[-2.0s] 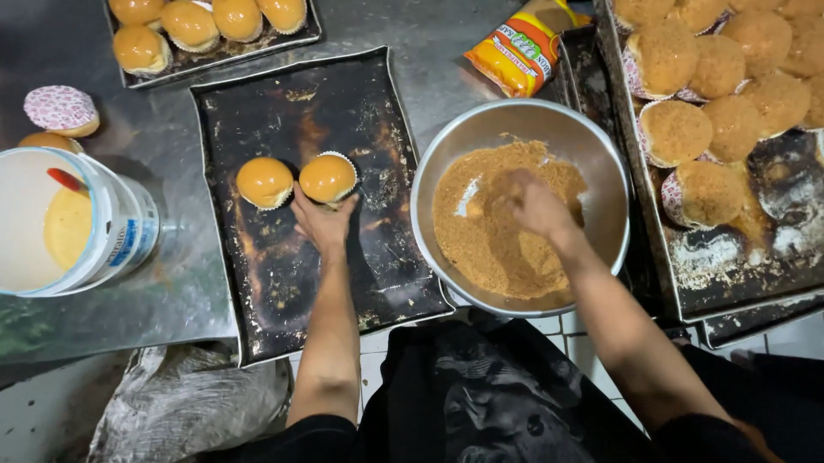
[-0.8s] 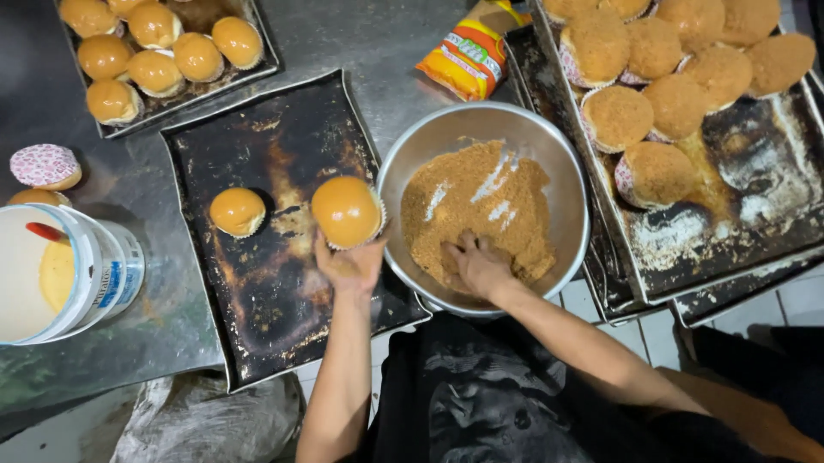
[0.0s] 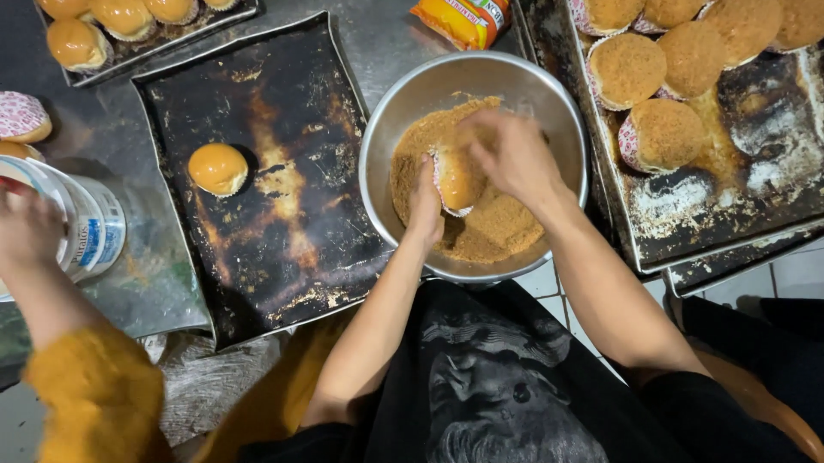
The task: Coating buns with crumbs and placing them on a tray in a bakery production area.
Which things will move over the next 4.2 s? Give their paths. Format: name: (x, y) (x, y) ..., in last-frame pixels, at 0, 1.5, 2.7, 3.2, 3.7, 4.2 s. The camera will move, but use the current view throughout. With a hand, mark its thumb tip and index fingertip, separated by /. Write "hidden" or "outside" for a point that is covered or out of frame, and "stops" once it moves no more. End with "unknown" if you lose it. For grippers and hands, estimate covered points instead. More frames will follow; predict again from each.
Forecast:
round bun in paper liner: (457, 177) (436, 165) (436, 171) (692, 161) (745, 118) (729, 118)
left hand: (422, 159)/(435, 162) (404, 143)/(409, 143) (412, 145)/(415, 142) (529, 155)/(533, 148) (505, 197)/(487, 174) (359, 215)/(367, 216)
right hand: (476, 151)/(461, 130) (493, 176)/(490, 170) (482, 219)/(503, 149) (641, 222)/(725, 112) (695, 169)/(775, 82) (662, 157)/(657, 159)

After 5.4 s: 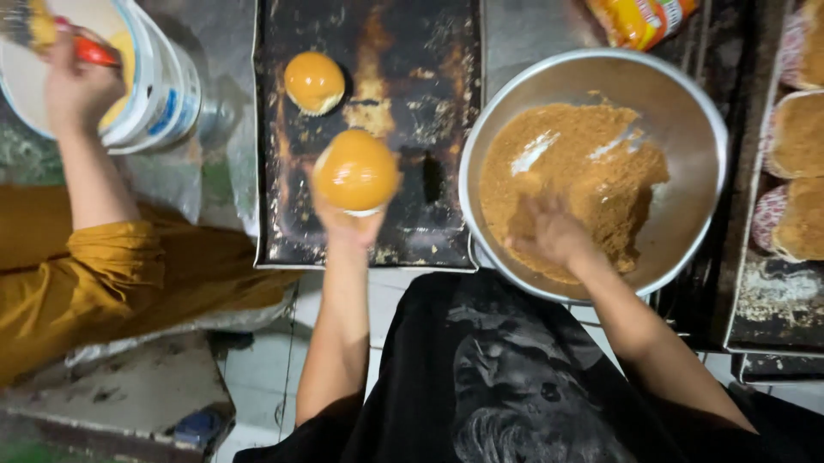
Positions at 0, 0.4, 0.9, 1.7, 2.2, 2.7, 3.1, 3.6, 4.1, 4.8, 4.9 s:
round bun in paper liner: (355, 172) (536, 144) (562, 163) (548, 177) (544, 162) (534, 156) (550, 166) (554, 176) (605, 208) outside outside
left hand: (306, 165)/(357, 142) (509, 108)/(522, 99) (552, 133)/(555, 131) (535, 149)/(552, 155) (521, 133)/(539, 136) (509, 131)/(533, 137) (533, 138)/(556, 147) (558, 150)/(556, 135) (557, 169)/(585, 175) (581, 220)/(575, 185) (577, 210)/(568, 182)
right hand: (513, 242)/(522, 202) (595, 181)/(591, 171) (625, 144)/(619, 128) (631, 185)/(625, 163) (601, 179)/(593, 157) (572, 250)/(563, 235) (633, 179)/(633, 156) (593, 230)/(597, 209) (602, 270)/(692, 172) outside outside

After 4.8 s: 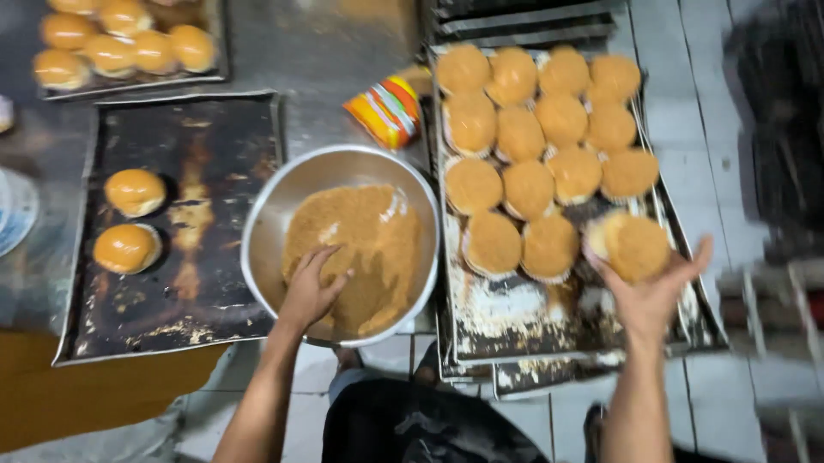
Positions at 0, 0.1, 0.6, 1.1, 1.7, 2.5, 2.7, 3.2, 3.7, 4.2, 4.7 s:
round bun in paper liner: (631, 247) (624, 251) (596, 231) stops
round bun in paper liner: (127, 248) (127, 248) (127, 248) (132, 239) (249, 236) (264, 239) (268, 234) (295, 227) (325, 229) (325, 205) (334, 214)
left hand: (349, 274)/(343, 246) (342, 266)/(334, 244) (200, 272)/(177, 257) (173, 242)/(92, 241) (255, 265)/(233, 221) (213, 224)/(265, 211) (237, 216)/(272, 216) (269, 201)/(296, 208) (316, 199)/(340, 202) (304, 182)/(332, 185) (312, 198)/(338, 200)
right hand: (593, 265)/(701, 238) (608, 269)/(690, 233) (575, 258)/(605, 194) (332, 250)/(346, 218) (340, 224)/(357, 197) (312, 297)/(329, 267) (338, 289)/(365, 264) (339, 248)/(342, 241) (319, 188)/(318, 179) (346, 261)/(371, 258) (334, 241)/(330, 223)

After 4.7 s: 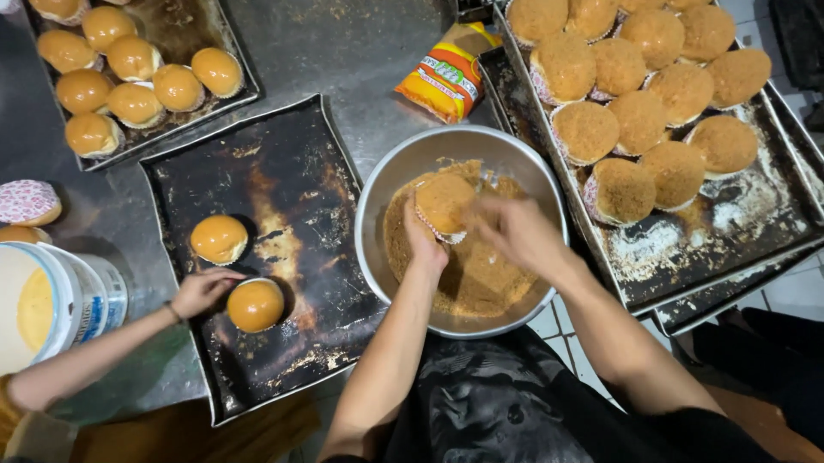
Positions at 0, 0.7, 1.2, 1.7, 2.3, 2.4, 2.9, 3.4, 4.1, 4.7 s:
round bun in paper liner: (444, 205) (430, 213) (439, 221) (412, 208) (451, 209) (470, 213) (757, 155) (784, 126) hidden hidden
left hand: (411, 195)/(432, 190) (400, 198)/(424, 195) (420, 196)/(438, 198) (387, 191)/(406, 191) (411, 212)/(410, 205) (434, 239)/(424, 217) (446, 243)/(440, 224) (463, 268)/(449, 250) (326, 273)/(295, 267) (282, 301)/(208, 302)
right hand: (475, 231)/(461, 214) (475, 254)/(470, 244) (477, 221)/(469, 213) (466, 235)/(460, 187) (450, 248)/(472, 179) (470, 248)/(492, 185) (696, 185)/(791, 149) (751, 165)/outside (530, 256)/(521, 224) (435, 246)/(432, 216)

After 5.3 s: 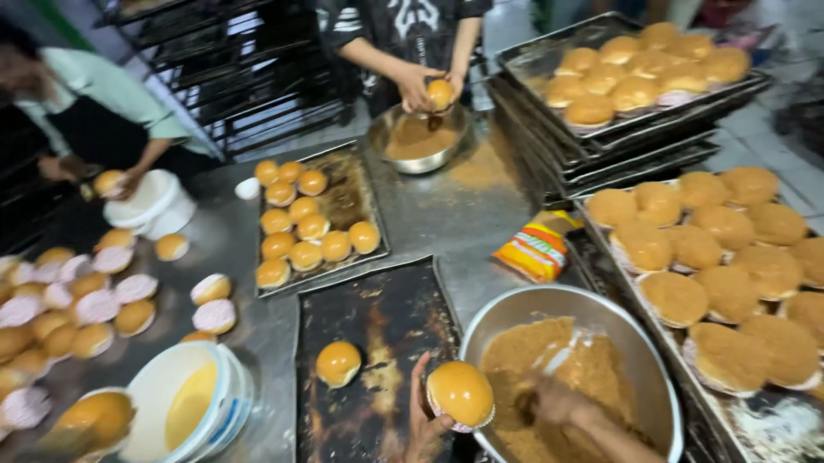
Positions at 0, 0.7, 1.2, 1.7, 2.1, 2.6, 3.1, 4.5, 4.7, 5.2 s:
round bun in paper liner: (460, 395) (487, 347) (519, 354) (505, 356) (518, 359) (513, 357) (510, 357) (517, 377) (526, 380) (795, 387)
left hand: (451, 421)/(428, 355) (456, 344)/(477, 330) (493, 343)/(507, 339) (472, 345)/(495, 340) (489, 340)/(503, 339) (484, 342)/(503, 341) (482, 345)/(499, 344) (481, 358)/(502, 352) (493, 366)/(511, 364) (543, 382)/(533, 387)
right hand: (529, 403)/(523, 383) (561, 420)/(558, 399) (535, 332)/(522, 318) (567, 457)/(575, 431) (562, 371)/(555, 355) (542, 328)/(534, 318) (561, 430)/(553, 426) (529, 415)/(542, 341) (537, 417)/(546, 342) (778, 437)/(806, 355)

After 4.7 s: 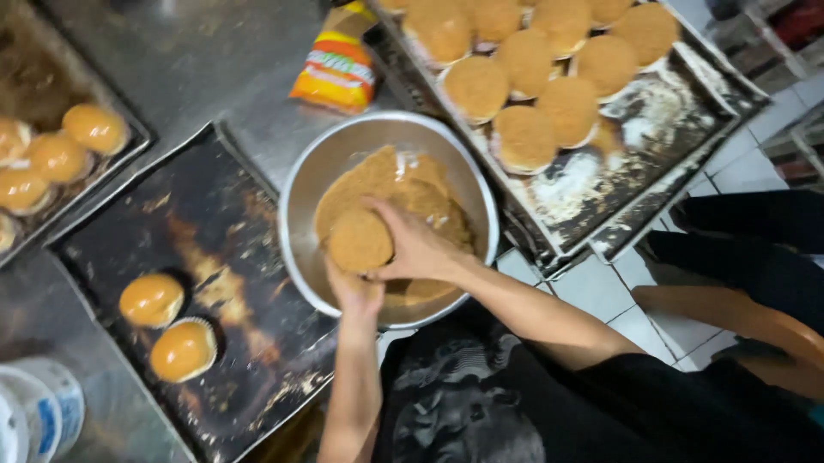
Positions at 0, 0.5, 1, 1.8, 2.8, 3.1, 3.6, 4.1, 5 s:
round bun in paper liner: (359, 242) (581, 158) (554, 195) stops
round bun in paper liner: (184, 350) (184, 350) (184, 350) (188, 338) (259, 273) (309, 237) (356, 228) (335, 227) (350, 232)
left hand: (327, 237)/(348, 224) (385, 228)/(378, 235) (417, 243)/(393, 243) (228, 333)/(144, 367) (209, 295)/(236, 250) (263, 244)/(291, 221) (320, 215)/(344, 211) (298, 231)/(324, 218) (313, 228)/(342, 216)
right hand: (372, 280)/(361, 198) (568, 208)/(590, 120) (613, 198)/(607, 133) (379, 285)/(365, 266) (386, 298)/(374, 275) (389, 235)/(385, 227) (353, 213)/(336, 204) (399, 295)/(403, 270) (392, 236)/(393, 216)

